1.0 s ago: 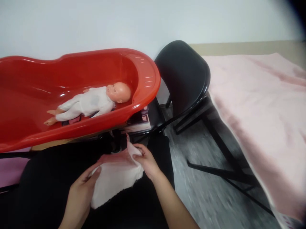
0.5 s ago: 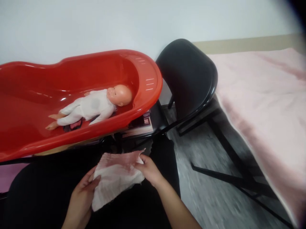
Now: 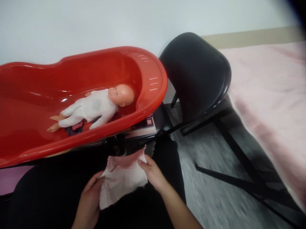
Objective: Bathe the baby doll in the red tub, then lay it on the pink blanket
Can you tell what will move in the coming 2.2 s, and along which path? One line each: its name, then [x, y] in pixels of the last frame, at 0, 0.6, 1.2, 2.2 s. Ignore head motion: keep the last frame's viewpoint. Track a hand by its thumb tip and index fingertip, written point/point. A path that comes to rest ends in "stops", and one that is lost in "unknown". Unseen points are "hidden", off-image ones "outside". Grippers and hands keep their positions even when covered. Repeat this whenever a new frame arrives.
white patterned washcloth: [123, 177] [124, 171] [130, 171] [131, 200]
left hand: [108, 176]/[106, 171] [115, 172]/[112, 171] [116, 164]/[119, 164] [107, 184]/[96, 194]
right hand: [138, 160]/[135, 159] [135, 164]/[134, 157] [135, 165]/[133, 162] [150, 164]/[154, 172]

